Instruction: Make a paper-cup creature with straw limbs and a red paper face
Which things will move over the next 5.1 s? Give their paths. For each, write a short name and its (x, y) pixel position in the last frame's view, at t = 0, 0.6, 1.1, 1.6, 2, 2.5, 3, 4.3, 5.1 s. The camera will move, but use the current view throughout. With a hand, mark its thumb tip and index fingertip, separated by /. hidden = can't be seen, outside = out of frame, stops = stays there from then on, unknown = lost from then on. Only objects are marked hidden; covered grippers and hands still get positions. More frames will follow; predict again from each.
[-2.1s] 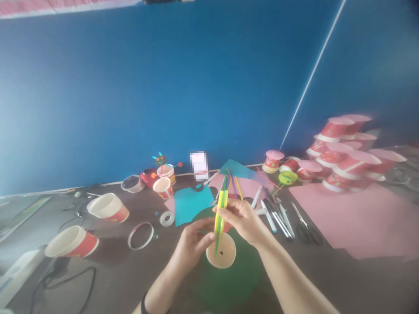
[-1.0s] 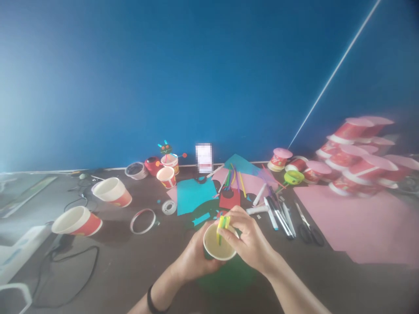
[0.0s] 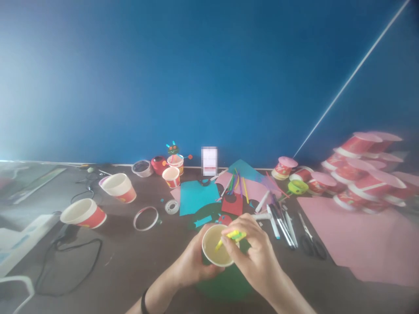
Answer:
red and white paper cup with holes: (219, 246) (216, 246) (214, 245) (211, 242) (209, 242) (208, 245) (211, 244) (217, 243) (217, 246)
yellow and green straw bundle: (232, 236) (232, 235) (230, 236) (231, 248) (231, 258) (230, 256) (228, 249) (229, 237) (228, 239)
left hand: (225, 265)/(225, 229) (225, 265)/(220, 229) (223, 265)/(218, 227) (223, 264)/(217, 228) (223, 268)/(218, 229) (222, 273)/(218, 229) (220, 278)/(216, 225) (225, 270)/(221, 227) (224, 274)/(217, 227)
right hand: (227, 237)/(224, 238) (229, 234)/(221, 226) (228, 234)/(222, 234) (216, 245)/(210, 242) (217, 252)/(210, 254) (220, 248)/(209, 252) (220, 242)/(210, 244) (221, 237)/(217, 238) (224, 240)/(214, 242)

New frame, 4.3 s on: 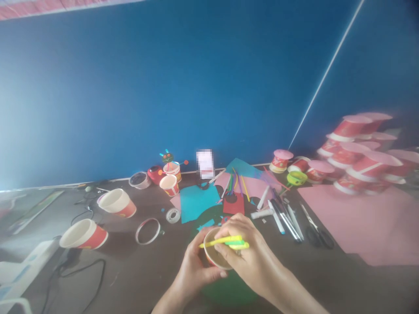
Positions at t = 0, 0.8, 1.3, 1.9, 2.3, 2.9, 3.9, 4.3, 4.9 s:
red and white paper cup with holes: (217, 249) (218, 253) (216, 251) (222, 249) (223, 249) (229, 245) (232, 249) (231, 248) (231, 245)
yellow and green straw bundle: (228, 242) (227, 244) (224, 243) (224, 236) (226, 236) (221, 242) (223, 250) stops
left hand: (228, 276)/(221, 231) (228, 281)/(217, 232) (223, 284)/(215, 231) (229, 271)/(224, 232) (225, 265)/(221, 228) (222, 242)/(225, 242) (226, 246)/(232, 251) (225, 244)/(229, 249) (227, 241)/(228, 248)
right hand: (220, 243)/(216, 244) (223, 245)/(213, 249) (219, 245)/(214, 248) (224, 240)/(221, 250) (226, 245)/(222, 249) (238, 253)/(232, 233) (237, 253)/(233, 238) (236, 245)/(231, 237) (236, 242)/(231, 236)

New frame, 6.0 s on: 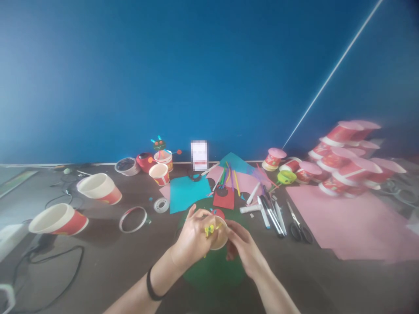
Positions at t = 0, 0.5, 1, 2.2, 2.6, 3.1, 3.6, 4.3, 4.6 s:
red and white paper cup with holes: (217, 234) (220, 235) (220, 234) (215, 247) (214, 241) (214, 233) (212, 227) (207, 232) (205, 244)
yellow and green straw bundle: (211, 229) (214, 229) (216, 228) (217, 217) (219, 210) (218, 202) (215, 200) (204, 207) (200, 216)
left hand: (216, 229)/(216, 230) (218, 231)/(217, 228) (219, 231)/(221, 227) (220, 262)/(219, 226) (210, 249)/(212, 213) (209, 236)/(211, 205) (212, 232)/(205, 198) (205, 235)/(195, 199) (202, 247)/(191, 209)
right hand: (227, 227)/(220, 224) (226, 225)/(226, 227) (226, 223)/(226, 229) (213, 213)/(210, 206) (214, 205)/(211, 199) (215, 202)/(210, 196) (217, 199)/(212, 193) (234, 214)/(231, 213) (225, 233)/(223, 233)

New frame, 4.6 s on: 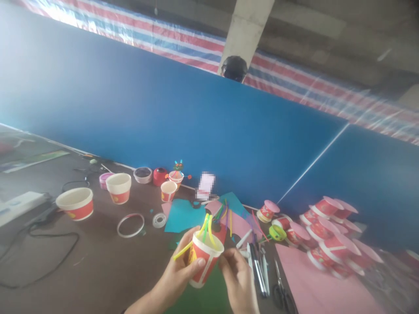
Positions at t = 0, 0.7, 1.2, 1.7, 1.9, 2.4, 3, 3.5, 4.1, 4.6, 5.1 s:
red and white paper cup with holes: (205, 259) (198, 250) (201, 228) (200, 237) (198, 238) (194, 231) (193, 229) (202, 231) (228, 212) (222, 210) (209, 217)
yellow and green straw bundle: (206, 234) (202, 226) (204, 213) (207, 220) (206, 221) (200, 215) (198, 215) (209, 219) (237, 205) (231, 203) (214, 209)
small red and white paper cup: (168, 192) (168, 192) (168, 192) (168, 192) (168, 192) (168, 192) (168, 192) (168, 192) (175, 186) (206, 225) (201, 228)
left hand: (203, 259)/(199, 226) (200, 249)/(199, 222) (205, 230)/(201, 210) (202, 239)/(202, 215) (199, 237)/(199, 215) (196, 228)/(194, 210) (194, 226)/(191, 210) (201, 243)/(196, 211) (178, 195)/(179, 195) (204, 225)/(207, 225) (207, 227)/(203, 212)
right hand: (222, 255)/(219, 258) (214, 253)/(210, 245) (217, 230)/(213, 228) (213, 220)/(210, 218) (212, 220)/(207, 219) (216, 216)/(213, 214) (211, 228)/(209, 228) (208, 231)/(212, 215) (233, 211)/(239, 202) (225, 211)/(238, 196) (208, 220)/(221, 200)

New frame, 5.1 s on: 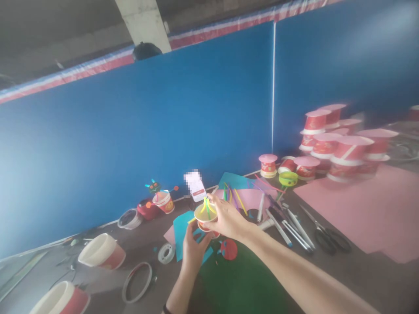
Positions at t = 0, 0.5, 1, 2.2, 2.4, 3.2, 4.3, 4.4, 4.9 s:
round red paper face: (228, 249) (228, 249) (228, 249) (232, 256) (232, 260) (227, 269) (216, 255) stops
left hand: (212, 231)/(202, 218) (206, 235)/(188, 217) (190, 242)/(178, 223) (212, 261)/(214, 245) (212, 266)/(209, 245) (211, 253)/(210, 246) (215, 254)/(219, 255) stops
right hand: (204, 225)/(207, 195) (204, 226)/(206, 196) (220, 244)/(213, 239) (232, 251)/(233, 250) (226, 254)/(227, 254) (218, 263)/(223, 261) (216, 260)/(219, 260) stops

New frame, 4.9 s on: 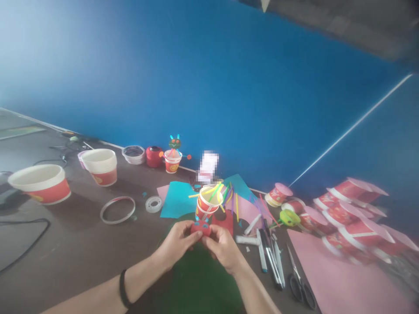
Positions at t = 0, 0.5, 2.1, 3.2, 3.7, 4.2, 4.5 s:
round red paper face: (201, 230) (194, 224) (201, 252) stops
large thin tape ring: (118, 210) (118, 210) (118, 210) (202, 231) (203, 231) (191, 231) (191, 231)
left hand: (205, 231)/(204, 234) (197, 222)/(197, 227) unknown
right hand: (201, 235)/(201, 239) (200, 239)/(202, 241) (232, 218)/(227, 215) (212, 228)/(212, 240) (214, 230)/(214, 221) (205, 246)/(202, 241) (203, 245)/(199, 239)

